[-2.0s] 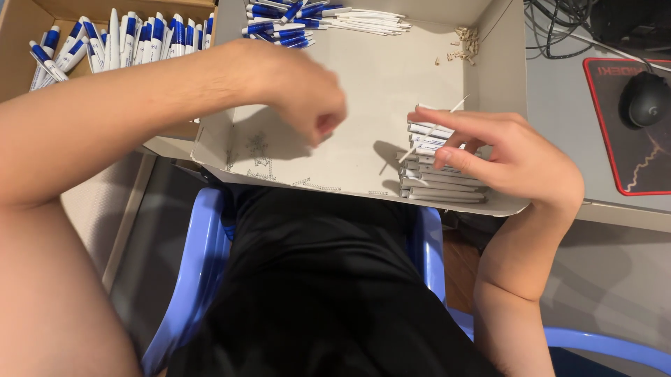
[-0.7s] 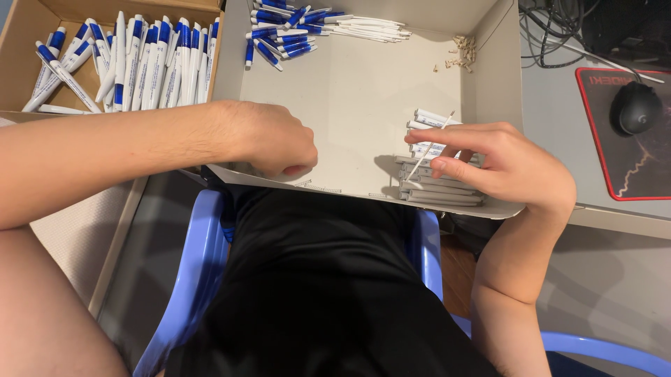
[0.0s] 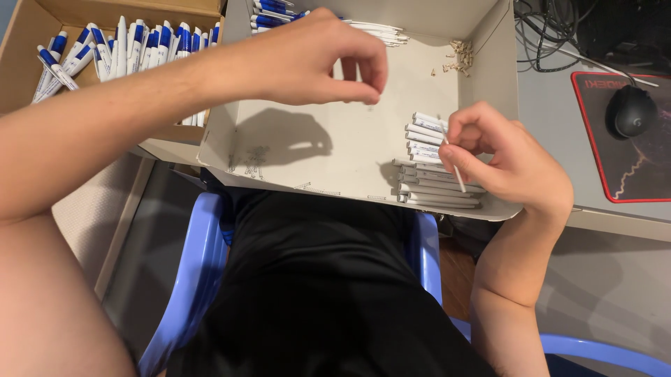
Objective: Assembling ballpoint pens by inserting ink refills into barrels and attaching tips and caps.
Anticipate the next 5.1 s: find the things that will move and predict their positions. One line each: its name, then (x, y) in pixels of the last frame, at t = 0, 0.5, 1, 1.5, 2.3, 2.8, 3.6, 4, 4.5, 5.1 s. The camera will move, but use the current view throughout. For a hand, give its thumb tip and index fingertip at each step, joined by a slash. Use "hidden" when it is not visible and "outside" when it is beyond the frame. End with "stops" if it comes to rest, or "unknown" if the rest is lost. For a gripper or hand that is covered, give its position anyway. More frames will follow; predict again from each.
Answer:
thin white ink refill: (454, 164) (440, 172) (437, 170) (441, 163) hidden hidden (480, 107) (439, 95) (417, 94) hidden
small metal spring: (371, 106) (419, 128) (421, 146) (427, 153) hidden hidden (450, 96) (408, 94) (388, 100) hidden
white pen barrel: (433, 120) (433, 120) (433, 120) (433, 120) (433, 120) (439, 116) (340, 120) (334, 119) (329, 119) (316, 120)
left hand: (375, 97)/(369, 100) (417, 128)/(413, 127) (419, 141)/(416, 139) (417, 150)/(419, 149) (404, 104)/(414, 100) (412, 95)/(416, 106) (370, 116)/(370, 110) (378, 114)/(379, 116) (378, 113)/(379, 116) (378, 111)/(370, 117)
right hand: (447, 150)/(457, 143) (436, 171)/(440, 158) (436, 171)/(438, 165) (439, 165)/(438, 161) (453, 135)/(457, 135) (457, 132)/(457, 127) (465, 103)/(472, 101) (435, 100)/(431, 102) (411, 103)/(411, 106) (355, 69)/(379, 67)

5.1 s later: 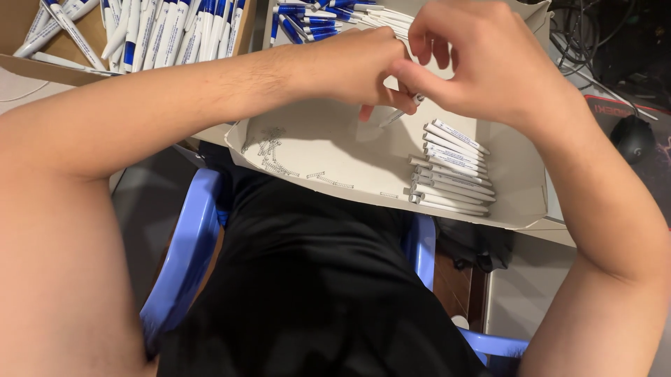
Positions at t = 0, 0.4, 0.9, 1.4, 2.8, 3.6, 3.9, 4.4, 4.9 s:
white pen barrel: (401, 112) (397, 112) (402, 107) (404, 109) (410, 114) (413, 118) (410, 124) (404, 126) (405, 128)
small beige plastic pen part: hidden hidden hidden hidden hidden (438, 64) (435, 89) (419, 108) (413, 114)
left hand: (412, 108)/(400, 113) (415, 102)/(408, 99) (415, 103)/(404, 110) (412, 109)/(395, 115) (416, 115)/(408, 116) (416, 116)/(405, 123) (414, 123)/(397, 128) (407, 125)/(391, 131) (407, 127)/(392, 134)
right hand: (400, 61)/(426, 62) (396, 43)/(393, 37) (444, 47)/(451, 65) (457, 75)/(454, 84) (461, 64)/(449, 66) (442, 66)/(439, 59) (438, 86)/(441, 91) (423, 103)/(428, 111) (417, 114)/(420, 113)

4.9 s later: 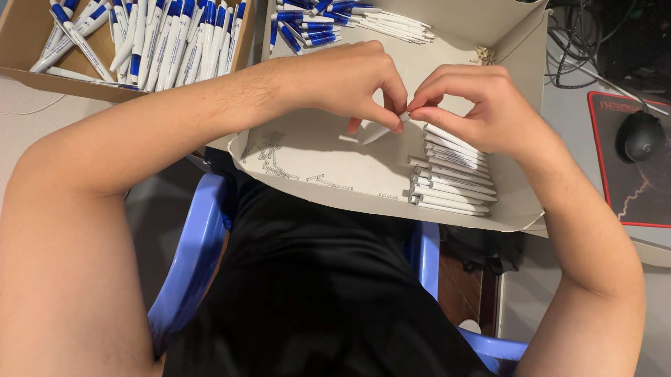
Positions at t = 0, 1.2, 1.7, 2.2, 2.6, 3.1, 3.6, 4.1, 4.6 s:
white pen barrel: (386, 128) (386, 121) (386, 119) (442, 96) (445, 89) (435, 94) (432, 96) (433, 104) (431, 102)
small beige plastic pen part: (407, 115) hidden hidden hidden (417, 75) (404, 85) (402, 91) hidden hidden
blue pen cap with white clip: hidden hidden hidden (336, 29) (371, 64) (378, 79) (380, 87) (393, 101) (387, 94)
left hand: (401, 128)/(387, 135) (354, 47)/(361, 37) (299, 35)/(301, 32) (331, 37)/(334, 30) (371, 67)/(368, 56) (380, 82)/(378, 69) (380, 89)/(371, 74) (382, 97)/(374, 86) (392, 103)/(376, 95)
right hand: (411, 115)/(413, 114) (410, 107)/(395, 97) (402, 111)/(391, 98) (438, 74)/(408, 66) (423, 79)/(402, 69) (418, 89)/(396, 80) (412, 97)/(395, 84) (408, 104)/(407, 96) (411, 105)/(413, 90)

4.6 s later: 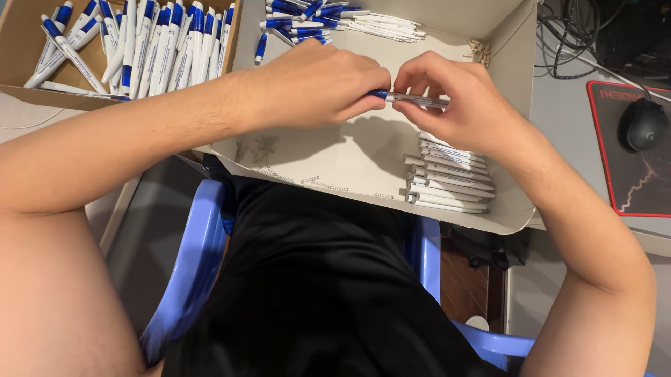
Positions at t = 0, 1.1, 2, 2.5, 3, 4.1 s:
white pen barrel: (421, 101) (426, 111) (419, 127) (410, 125) stops
blue pen cap with white clip: (376, 94) hidden hidden (360, 120) stops
left hand: (382, 104)/(366, 96) (381, 108)/(356, 106) (375, 123)/(352, 123) (359, 128)/(377, 126) (367, 131)/(374, 133) (372, 134)/(381, 133)
right hand: (401, 105)/(402, 90) (434, 120)/(432, 114) (422, 138)/(419, 129) (432, 127)/(428, 144) (431, 121)/(414, 124) (426, 127)/(408, 129)

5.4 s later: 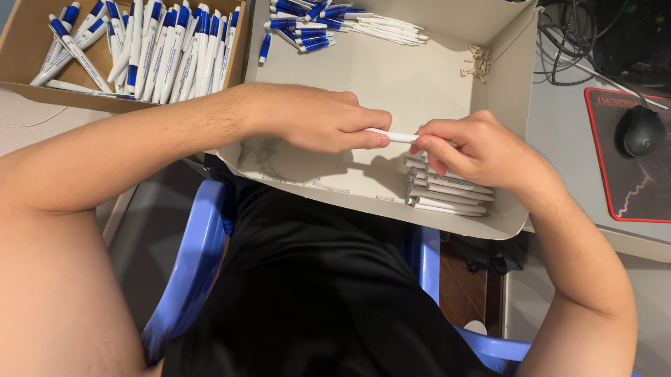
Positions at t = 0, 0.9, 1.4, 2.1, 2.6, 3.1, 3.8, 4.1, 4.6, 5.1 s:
white pen barrel: (409, 138) (411, 135) (419, 117) (415, 126) (420, 129) (410, 133) (417, 137) (407, 136) (408, 138) (414, 138)
blue pen cap with white clip: (372, 131) (362, 130) (366, 106) (365, 119) (361, 122) (359, 125) stops
left hand: (369, 136)/(370, 147) (375, 141)/(370, 138) (365, 116)/(355, 129) (365, 127)/(346, 139) (357, 129)/(360, 132) (356, 133)/(360, 137) stops
right hand: (421, 138)/(416, 155) (423, 136)/(419, 154) (436, 121)/(423, 139) (430, 130)/(417, 141) (423, 136)/(414, 126) (427, 133)/(415, 135) (418, 146)/(414, 138) (423, 134)/(419, 149) (421, 138)/(417, 145) (419, 141)/(419, 144)

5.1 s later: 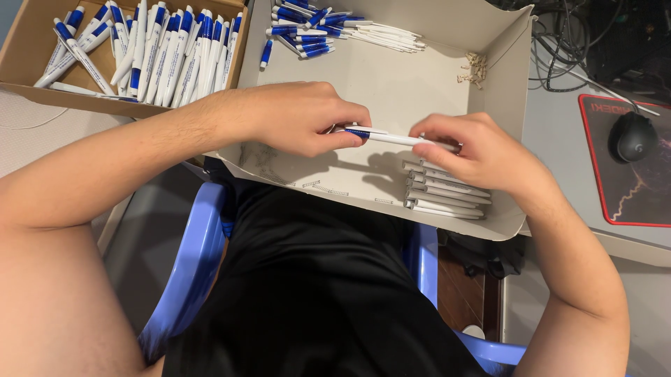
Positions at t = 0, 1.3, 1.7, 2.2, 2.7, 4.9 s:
left hand: (356, 139)/(357, 143) (355, 139)/(356, 143) (354, 139)/(355, 142) (356, 138)/(356, 142) (356, 139)/(355, 144) (155, 13)/(157, 34)
right hand: (418, 144)/(417, 147) (417, 150)/(415, 145) (416, 147)/(415, 147) (416, 149)/(414, 145) (418, 145)/(417, 156) (424, 191)/(426, 172)

